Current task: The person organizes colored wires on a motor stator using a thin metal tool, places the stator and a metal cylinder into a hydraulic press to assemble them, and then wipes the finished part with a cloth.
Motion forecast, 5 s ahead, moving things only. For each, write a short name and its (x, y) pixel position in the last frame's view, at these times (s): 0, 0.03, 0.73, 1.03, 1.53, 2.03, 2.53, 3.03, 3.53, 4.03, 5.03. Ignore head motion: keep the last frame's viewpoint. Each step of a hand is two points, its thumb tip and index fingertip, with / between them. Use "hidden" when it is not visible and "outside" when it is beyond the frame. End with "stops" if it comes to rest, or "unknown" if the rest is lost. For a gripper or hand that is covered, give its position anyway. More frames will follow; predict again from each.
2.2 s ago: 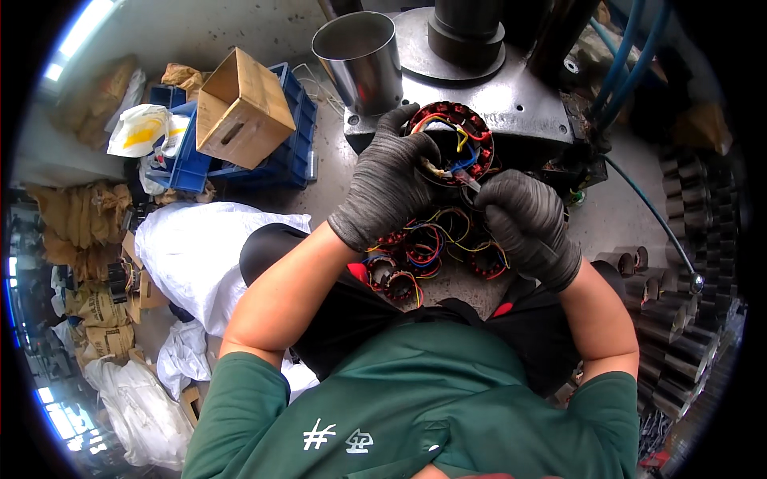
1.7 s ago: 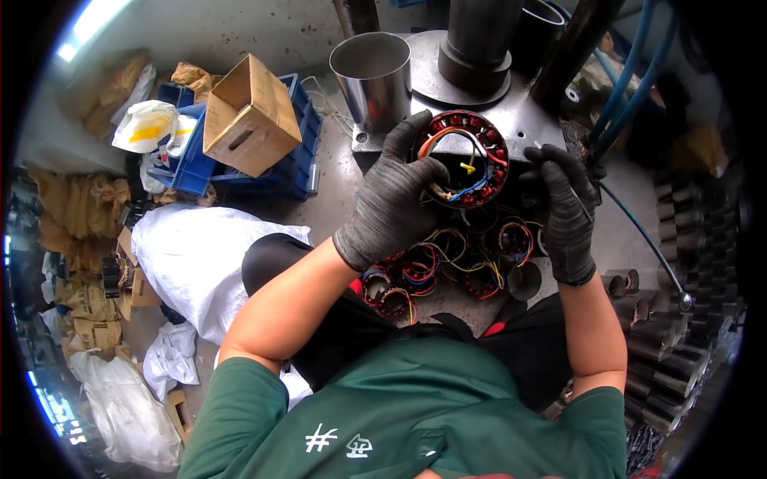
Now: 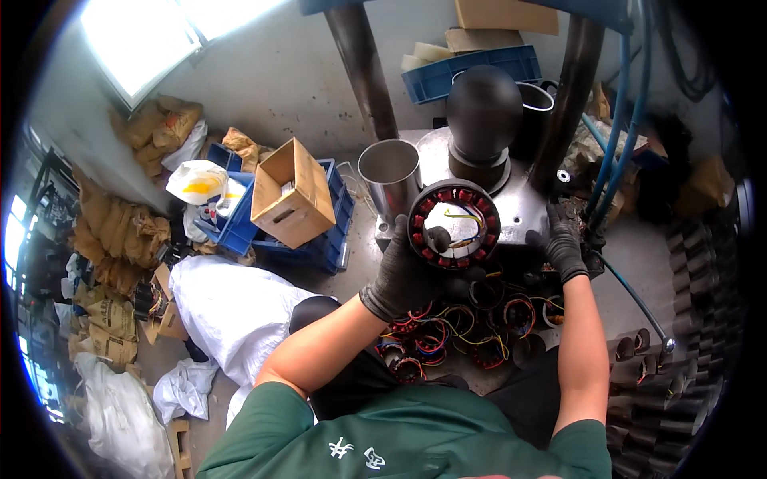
motor stator with red coils and colored wires: (454, 225) (454, 222) (476, 67) (475, 75) (474, 74) (481, 68) (477, 70) (477, 70) (477, 70) hidden hidden
shiny steel cylinder housing: (391, 178) (391, 178) (391, 178) (391, 178) (391, 178) (391, 178) (391, 178) (409, 151) (441, 29) (481, 43) (485, 42)
blue press lever with chrome ball knob: (635, 297) (635, 297) (635, 297) (635, 297) (635, 297) (632, 284) (634, 227) (644, 231) (637, 263) (626, 273) (613, 300)
left hand: (414, 212)/(461, 208) (413, 211)/(460, 207) (489, 90)/(469, 68) (488, 96)/(469, 74) (483, 95)/(468, 70) (485, 100)/(475, 72) (398, 176)/(383, 149) (384, 174)/(372, 164) (423, 32)/(409, 31) (478, 18)/(452, 17) (456, 192)/(450, 173)
right hand: (531, 232)/(549, 201) (530, 233)/(548, 203) (547, 221)/(547, 216) (535, 237)/(530, 233) (577, 278)/(580, 273) (651, 292)/(662, 279) (674, 153)/(676, 152) (677, 167)/(678, 166) (672, 233)/(675, 229) (651, 281)/(657, 256) (610, 366)/(618, 366)

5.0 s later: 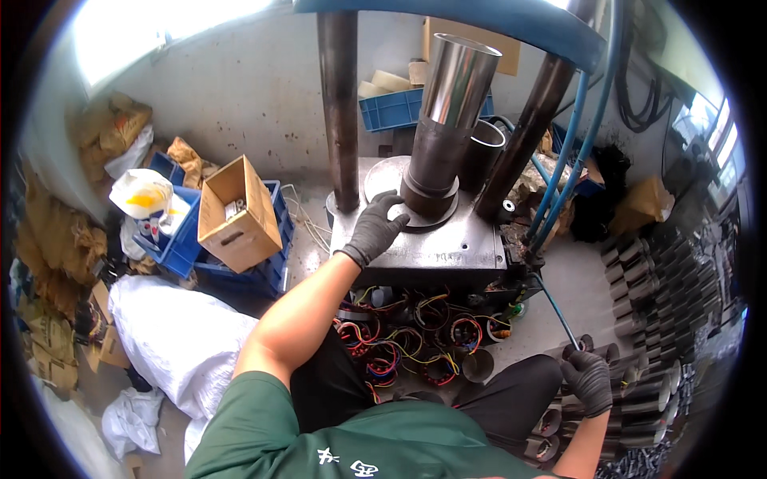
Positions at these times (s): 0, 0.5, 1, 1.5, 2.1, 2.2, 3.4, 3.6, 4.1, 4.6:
blue press lever with chrome ball knob: (558, 313) (556, 308) (557, 311) (562, 298) (557, 311) (562, 307) (557, 312) (557, 312) (559, 312) (584, 265)
left hand: (409, 221)/(402, 202) (414, 210)/(407, 194) (414, 216)/(408, 201) (405, 224)/(398, 212) (401, 239)/(395, 230) (402, 240)/(396, 230) (398, 249)/(394, 236) stops
right hand: (564, 368)/(571, 367) (572, 361)/(579, 363) (575, 360)/(577, 360) (600, 323)/(597, 315) (578, 370)/(571, 361) (588, 356)/(582, 345) (574, 363)/(573, 363) (574, 362)/(574, 362) (574, 360)/(574, 355) (646, 219)/(646, 210)

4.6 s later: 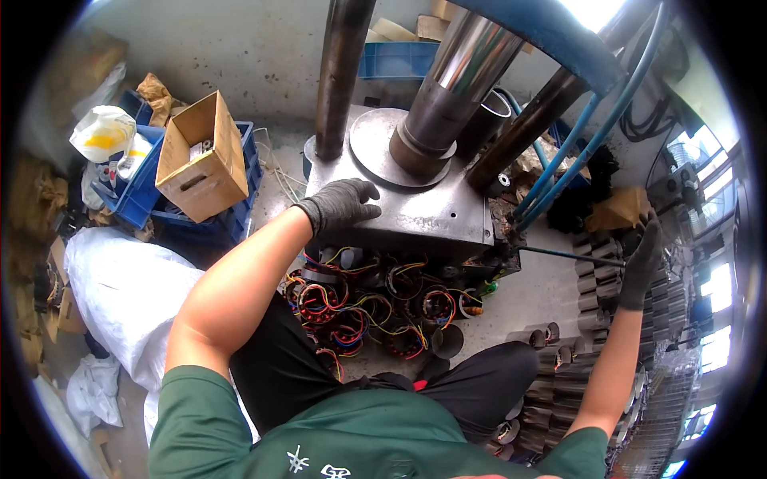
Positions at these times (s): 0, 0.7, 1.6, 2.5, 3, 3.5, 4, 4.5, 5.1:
blue press lever with chrome ball knob: (573, 256) (541, 297) (541, 299) (543, 299) (543, 296) stops
right hand: (643, 226)/(643, 217) (551, 356)/(548, 351) (551, 356)/(551, 356) (555, 356)/(548, 348) (557, 351)/(551, 345) (561, 351)/(553, 344) (561, 351)/(553, 344) (561, 352)/(553, 344) (569, 342)/(561, 333)

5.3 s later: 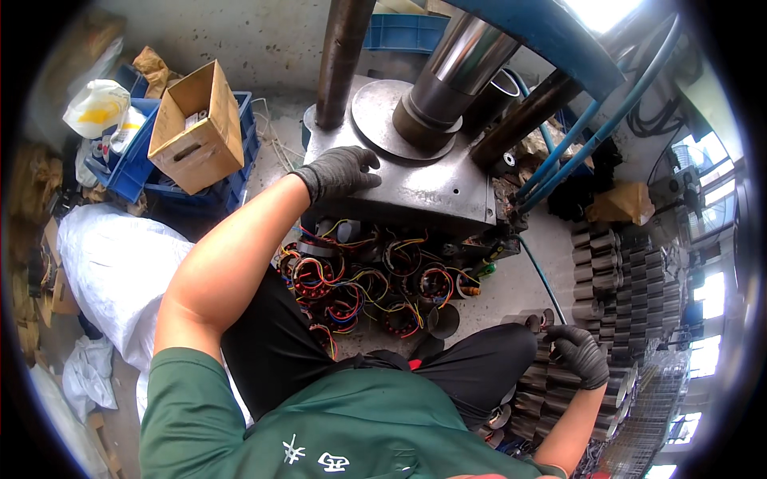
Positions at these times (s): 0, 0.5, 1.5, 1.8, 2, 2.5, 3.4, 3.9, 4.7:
shiny steel cylinder housing: (469, 56) (469, 56) (469, 56) (469, 56) (469, 56) (469, 56) (471, 50) (492, 183) (445, 242)
dark gray metal press sleeve: (437, 99) (437, 99) (437, 99) (437, 99) (437, 99) (437, 99) (437, 99) (450, 114) (415, 165)
blue press lever with chrome ball knob: (545, 281) (561, 270) (576, 228) (579, 231) (581, 230) (570, 244) (569, 269) (568, 284) (568, 284)
left hand: (378, 181)/(372, 166) (372, 163)/(372, 146) (413, 219)/(417, 182) (426, 270)/(455, 246) (433, 219)/(442, 183) (450, 247)/(461, 214) (456, 211)/(458, 188) (441, 156)/(444, 149) (451, 142)/(430, 135)
right hand: (558, 342)/(549, 334) (607, 292)/(608, 281) (630, 183)/(632, 183) (630, 184)/(631, 186) (631, 183)/(631, 187) (628, 228)/(627, 225) (445, 32)/(463, 29) (450, 199)/(454, 168) (473, 255)/(455, 233)

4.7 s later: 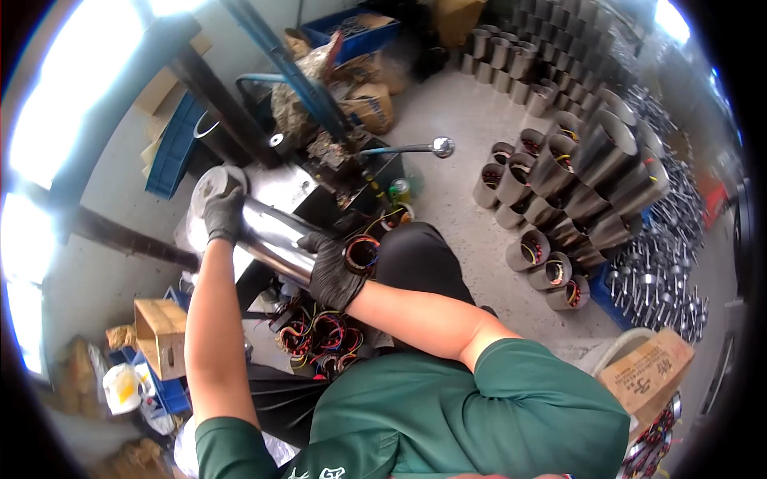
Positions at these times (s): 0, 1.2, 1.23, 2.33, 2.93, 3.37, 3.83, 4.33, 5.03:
motor stator with red coils and colored wires: hidden hidden hidden (486, 264) (502, 222) hidden hidden hidden hidden
shiny steel cylinder housing: (291, 249) (331, 273) (346, 279) (486, 272) (499, 230) hidden hidden hidden hidden
dark gray metal press sleeve: (248, 223) (273, 225) (277, 225) (239, 244) (237, 246) (275, 222) (276, 213) (218, 151) (199, 162)
left hand: (240, 188)/(234, 197) (229, 195)/(227, 197) (222, 195)/(221, 197) (196, 207)/(197, 216) (195, 215)/(194, 222) (231, 206)/(223, 205) (244, 230)/(252, 237) (204, 193)/(220, 181) (183, 270)/(187, 268)
right hand: (304, 238)/(290, 237) (349, 270)/(331, 266) (357, 272)/(336, 266) (468, 278)/(472, 281) (483, 239)/(491, 229) (386, 219)/(380, 197) (266, 246)/(263, 236) (218, 190)/(211, 174) (182, 173)/(188, 161)

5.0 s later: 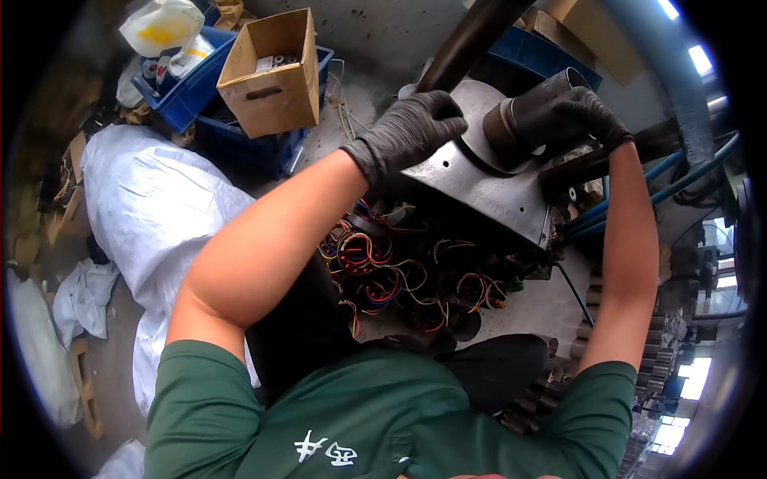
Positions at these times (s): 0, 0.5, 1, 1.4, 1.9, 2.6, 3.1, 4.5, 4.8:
motor stator with red coils and colored wires: hidden (369, 225) (369, 225) (368, 226) (459, 260) (526, 221) (546, 217) (503, 163) (502, 165)
thin metal tool: hidden hidden hidden hidden hidden hidden hidden (551, 228) (534, 235)
left hand: (464, 126)/(454, 122) (410, 99)/(403, 96) (417, 108)/(407, 102) (427, 136)/(415, 124) (448, 259)/(460, 218) (500, 208)/(498, 183) (506, 217)/(507, 177) (454, 116)/(499, 148) (469, 120)/(501, 143)
right hand: (554, 103)/(551, 98) (574, 106)/(571, 88) (369, 270)/(381, 252) (376, 255)/(375, 241) (478, 256)/(472, 246) (549, 241)/(554, 216) (528, 248)/(543, 224) (537, 247)/(545, 222) (540, 273)/(543, 250)

